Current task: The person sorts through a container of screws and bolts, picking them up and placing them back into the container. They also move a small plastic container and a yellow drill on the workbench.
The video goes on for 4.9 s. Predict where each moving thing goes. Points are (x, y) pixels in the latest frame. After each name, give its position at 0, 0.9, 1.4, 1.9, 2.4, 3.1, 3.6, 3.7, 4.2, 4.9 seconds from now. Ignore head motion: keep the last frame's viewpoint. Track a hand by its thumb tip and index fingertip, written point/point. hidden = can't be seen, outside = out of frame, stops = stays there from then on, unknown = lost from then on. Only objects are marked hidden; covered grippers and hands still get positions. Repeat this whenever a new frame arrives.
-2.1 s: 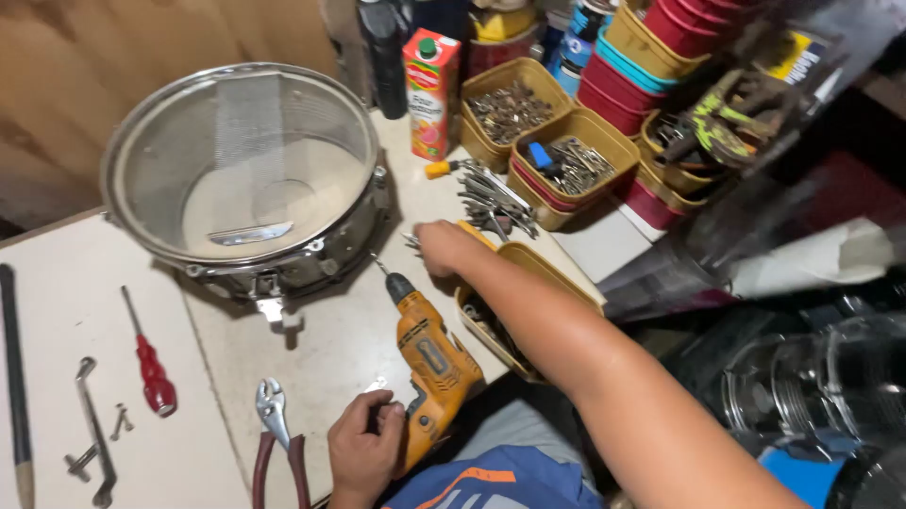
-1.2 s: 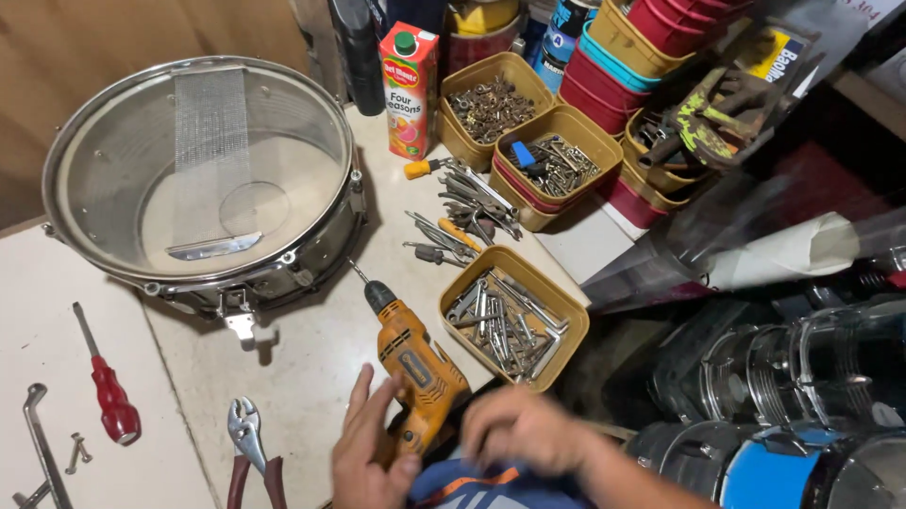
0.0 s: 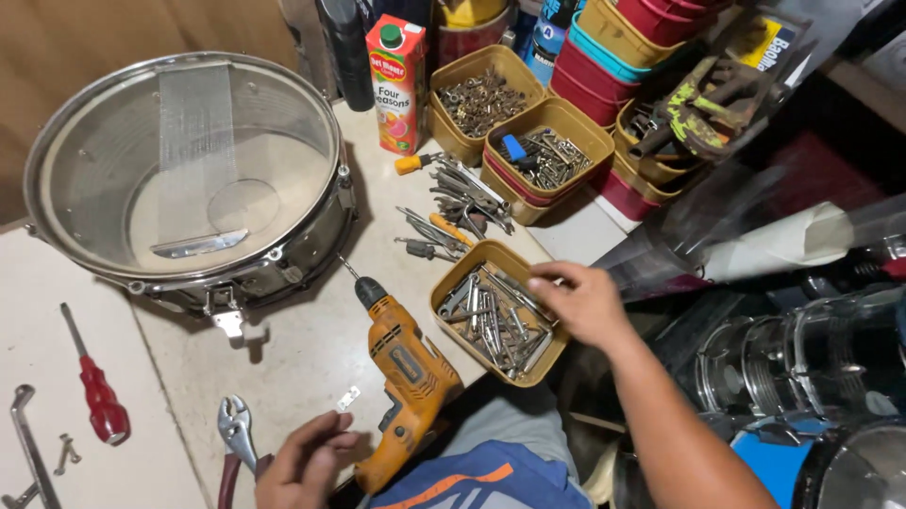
right hand: (532, 284)/(530, 275) (501, 251)/(488, 259) (472, 311)/(468, 291) (523, 328)/(516, 319) (463, 306)/(450, 292) (497, 276)/(496, 264) (485, 284)/(481, 259) (492, 267)/(489, 252) (524, 289)/(493, 260) (507, 218)/(517, 206)

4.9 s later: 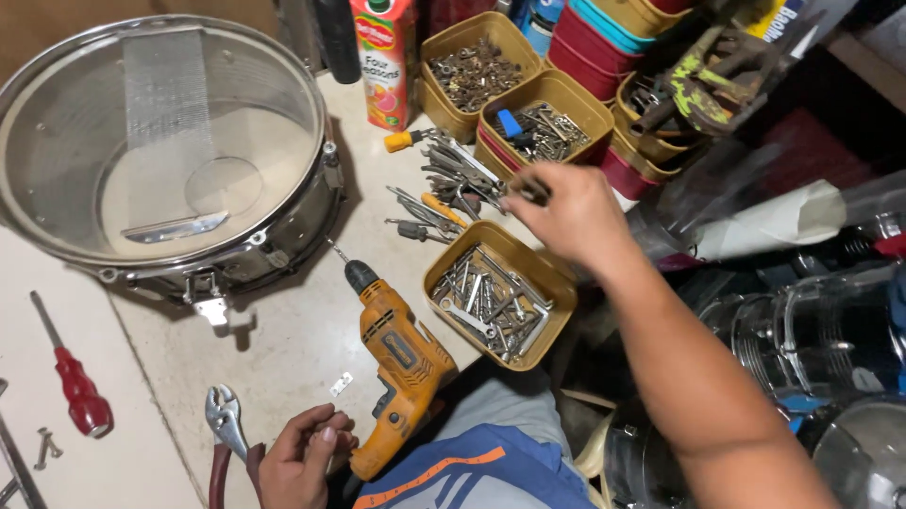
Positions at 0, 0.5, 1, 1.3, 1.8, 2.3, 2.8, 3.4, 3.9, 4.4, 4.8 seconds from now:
right hand: (503, 203)/(513, 190) (442, 207)/(457, 181) (525, 290)/(511, 276) (511, 309)/(502, 298) (509, 263)/(502, 246) (516, 315)/(500, 282) (479, 340)/(465, 304) (496, 284)/(499, 284) (508, 280)/(504, 266) (483, 326)/(490, 321) (480, 217)/(481, 204)

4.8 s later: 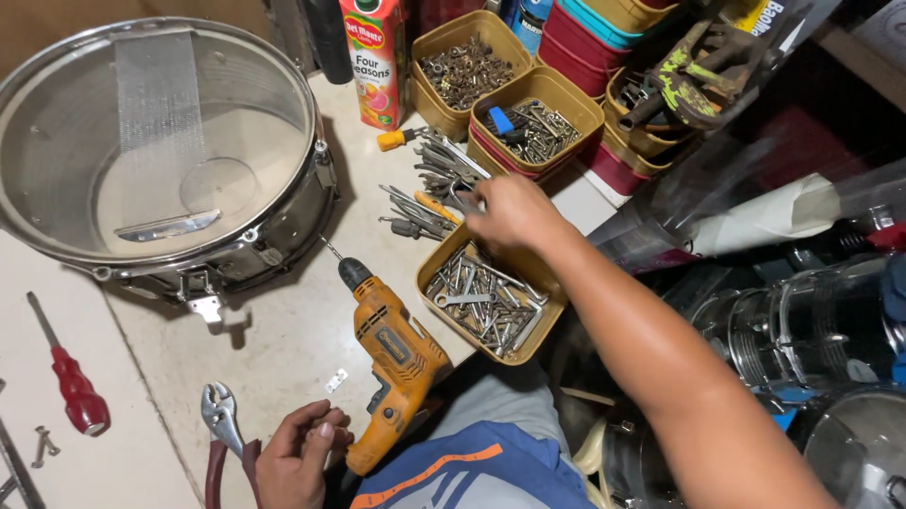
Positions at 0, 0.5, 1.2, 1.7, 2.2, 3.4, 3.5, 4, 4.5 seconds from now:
right hand: (472, 214)/(473, 201) (522, 258)/(532, 268) (542, 288)/(547, 272) (528, 301)/(531, 262) (472, 366)/(460, 340) (489, 352)/(488, 338) (485, 352)/(479, 330) (491, 326)/(475, 298) (506, 295)/(515, 241)

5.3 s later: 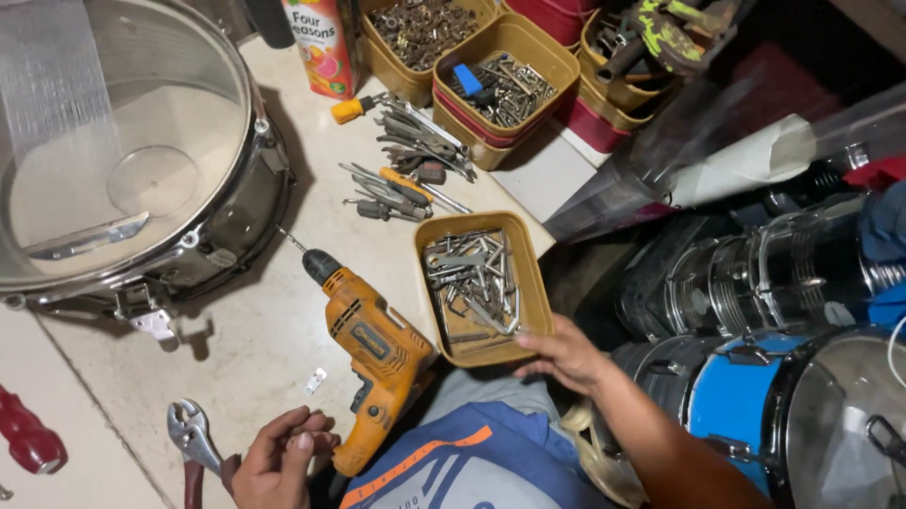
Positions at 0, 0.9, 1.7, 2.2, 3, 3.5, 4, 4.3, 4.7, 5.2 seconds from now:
right hand: (518, 342)/(512, 324) (520, 353)/(512, 321) (511, 363)/(501, 319) (507, 366)/(499, 318) (506, 363)/(498, 315) (511, 353)/(499, 317) (545, 266)/(553, 229) (489, 288)/(486, 287) (501, 281)/(479, 277) (482, 253)/(470, 250)

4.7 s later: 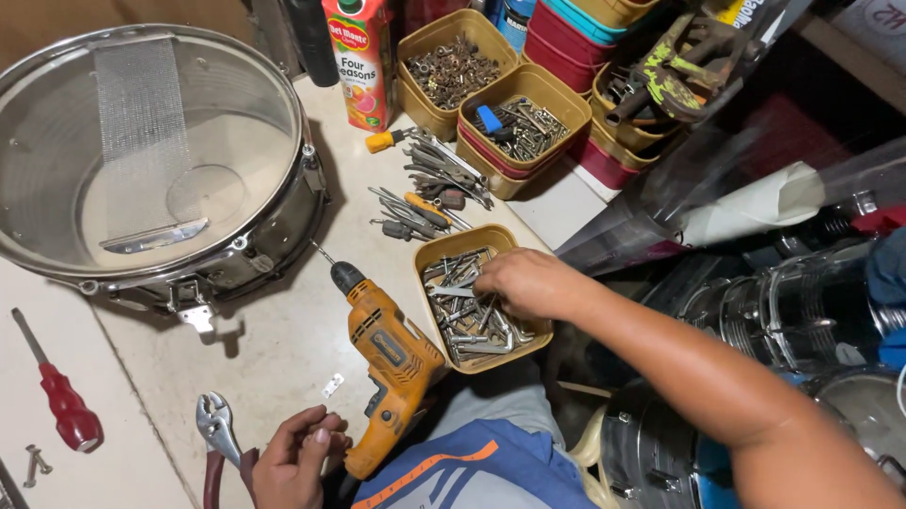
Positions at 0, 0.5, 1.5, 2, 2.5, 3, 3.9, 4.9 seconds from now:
bunch of thin metal bits: hidden hidden hidden (455, 267) (466, 267) (472, 276) (486, 269) (389, 205)
right hand: (513, 300)/(493, 295) (496, 272)/(486, 269) (453, 282)/(458, 275) (453, 277)/(463, 268) (476, 281)/(452, 278) (475, 292)/(479, 286) (491, 285)/(481, 261) (408, 220)/(393, 201)

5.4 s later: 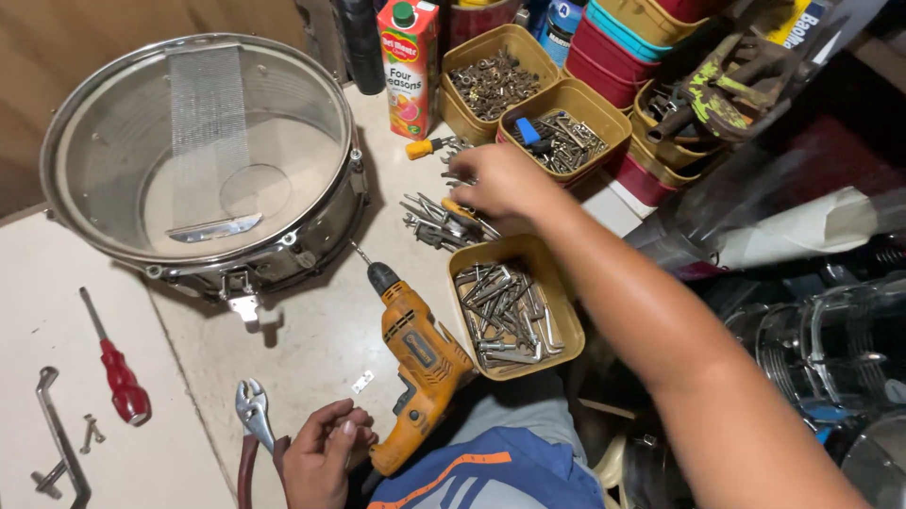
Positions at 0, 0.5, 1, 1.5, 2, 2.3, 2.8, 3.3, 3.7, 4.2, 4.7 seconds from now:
tan plastic container of hex keys and bits: (515, 307) (515, 307) (514, 305) (538, 290) stops
right hand: (451, 196)/(452, 173) (617, 282)/(587, 298) (561, 347)/(558, 357) (578, 357)/(571, 337) (577, 360)/(569, 326) (576, 361)/(568, 329) (575, 360)/(567, 327) (575, 359)/(568, 331) (575, 356)/(571, 339) stops

